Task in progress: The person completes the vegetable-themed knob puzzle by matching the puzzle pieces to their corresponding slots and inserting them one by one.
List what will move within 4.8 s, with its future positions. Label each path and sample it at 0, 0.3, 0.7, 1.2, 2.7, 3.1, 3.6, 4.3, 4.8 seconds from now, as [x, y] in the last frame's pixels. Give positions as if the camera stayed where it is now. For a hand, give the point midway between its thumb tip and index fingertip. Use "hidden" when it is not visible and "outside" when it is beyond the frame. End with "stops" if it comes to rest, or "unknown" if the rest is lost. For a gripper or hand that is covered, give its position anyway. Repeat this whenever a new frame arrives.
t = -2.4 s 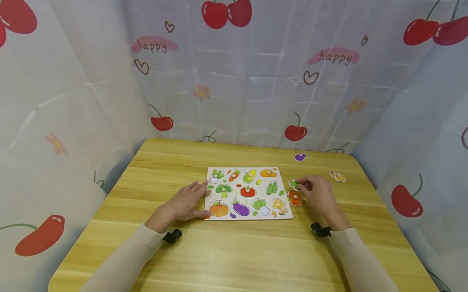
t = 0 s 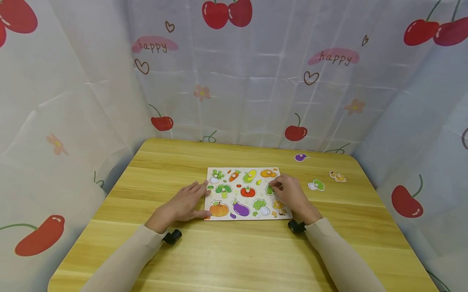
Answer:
right hand: [273, 187] [272, 187] [272, 187] [272, 187] [294, 188] [294, 195] stops

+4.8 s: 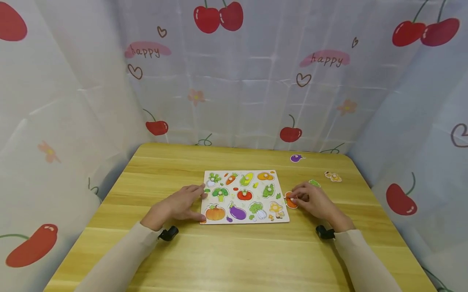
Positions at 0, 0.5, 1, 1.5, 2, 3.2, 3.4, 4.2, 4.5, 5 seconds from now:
orange pumpkin puzzle piece: [292, 200] [293, 200] [291, 196] [277, 196] [258, 200] [218, 213] [214, 214] stops
right hand: [292, 199] [295, 199] [294, 195] [280, 196] [261, 201] [222, 213] [219, 213] [215, 213] [216, 214] [223, 211]

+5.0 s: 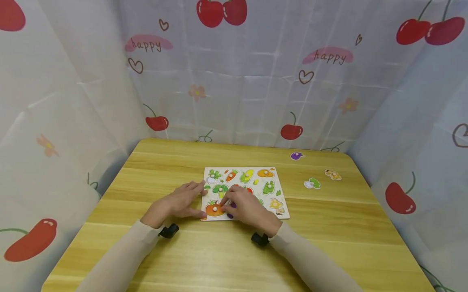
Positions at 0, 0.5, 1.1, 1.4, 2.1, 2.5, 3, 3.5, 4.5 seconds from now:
purple eggplant puzzle piece: [296, 156] [296, 156] [296, 156] [296, 156] [294, 157] [291, 160] [288, 168] [288, 170] [289, 173]
right hand: [223, 208] [238, 197] [261, 179] [274, 169] [290, 158] [288, 160] [289, 166] [289, 169] [290, 172]

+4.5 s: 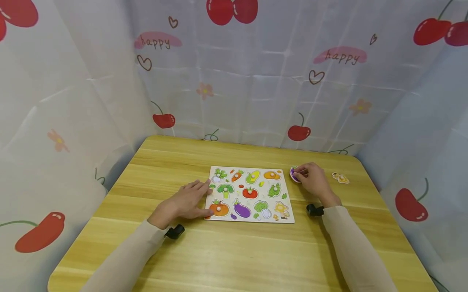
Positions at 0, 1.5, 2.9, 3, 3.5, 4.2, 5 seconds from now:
purple eggplant puzzle piece: [295, 174] [263, 189] [241, 208] stops
right hand: [297, 173] [264, 190] [242, 208] stops

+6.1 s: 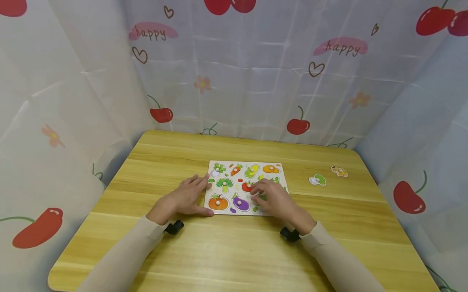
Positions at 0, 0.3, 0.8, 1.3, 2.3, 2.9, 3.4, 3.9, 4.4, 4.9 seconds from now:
green and white cabbage puzzle piece: [318, 179] [318, 179] [318, 179] [318, 179] [319, 183] [313, 184] [308, 185] [305, 186] [300, 186] [290, 184]
right hand: [253, 198] [260, 194] [272, 189] [291, 182] [316, 182] [314, 185] [310, 186] [308, 187] [303, 186] [291, 186]

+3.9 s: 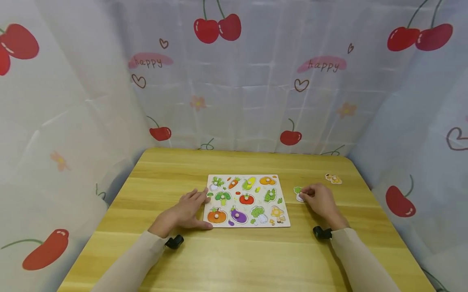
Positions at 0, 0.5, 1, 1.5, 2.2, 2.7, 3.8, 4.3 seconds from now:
green and white cabbage puzzle piece: [300, 194] [295, 194] [285, 193] [273, 197] [262, 206] [259, 211] stops
right hand: [303, 194] [298, 194] [287, 195] [276, 198] [265, 208] [261, 211] stops

